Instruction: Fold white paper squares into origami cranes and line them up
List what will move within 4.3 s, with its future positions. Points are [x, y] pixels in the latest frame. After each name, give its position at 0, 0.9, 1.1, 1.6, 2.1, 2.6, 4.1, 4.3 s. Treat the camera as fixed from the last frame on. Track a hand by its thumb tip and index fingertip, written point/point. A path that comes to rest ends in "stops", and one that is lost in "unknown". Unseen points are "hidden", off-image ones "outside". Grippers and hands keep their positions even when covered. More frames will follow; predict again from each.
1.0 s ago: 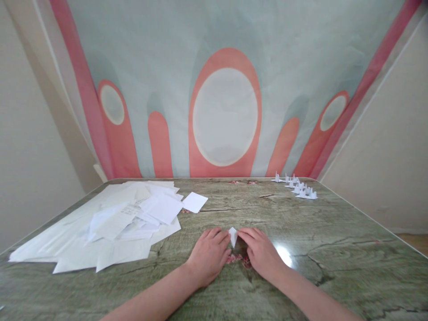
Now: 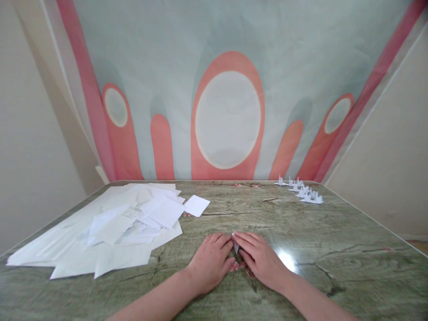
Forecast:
partly folded white origami paper: [235, 243] [237, 241] [237, 240] [237, 236] [237, 232] stops
left hand: [234, 260]/[238, 245] [235, 263]/[239, 250] [235, 263]/[239, 251] [237, 237]/[232, 242] [233, 237]/[232, 232] [235, 238]/[236, 227] [230, 234]/[232, 232] [230, 234]/[232, 232]
right hand: [245, 251]/[232, 238] [242, 238]/[234, 238] [241, 235]/[237, 239] [240, 232]/[240, 240] [241, 229]/[242, 236] [241, 231]/[241, 237] [240, 234]/[238, 235] [238, 235]/[239, 237]

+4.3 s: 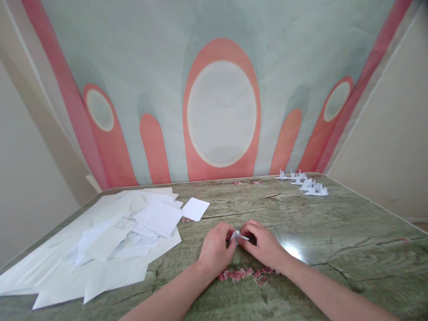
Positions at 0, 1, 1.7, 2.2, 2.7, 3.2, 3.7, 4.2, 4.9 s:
left hand: [233, 239]/[235, 236] [239, 238]/[240, 225] [240, 236]/[239, 228] [241, 235]/[241, 228] [241, 236]/[241, 228] [241, 235]/[241, 228] stops
right hand: [242, 239]/[243, 241] [242, 236]/[242, 242] [242, 236]/[244, 238] [244, 237]/[242, 236] [244, 236]/[240, 236] [244, 232]/[243, 230] [242, 233]/[243, 235] [239, 238]/[242, 239] [241, 237]/[247, 246]

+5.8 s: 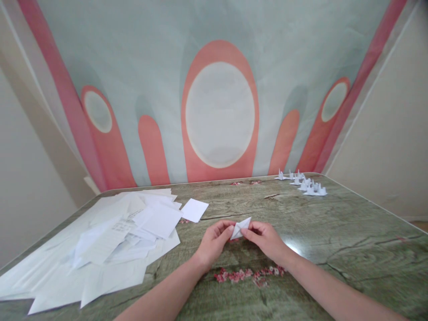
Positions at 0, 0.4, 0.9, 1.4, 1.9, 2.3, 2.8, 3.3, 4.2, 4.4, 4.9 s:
left hand: [237, 228]/[238, 227] [239, 232]/[239, 229] [238, 231]/[237, 227] [239, 232]/[237, 228] [239, 233]/[236, 228] [240, 235]/[238, 228] [239, 232]/[238, 227] [239, 233]/[240, 233] [239, 234]/[237, 237] stops

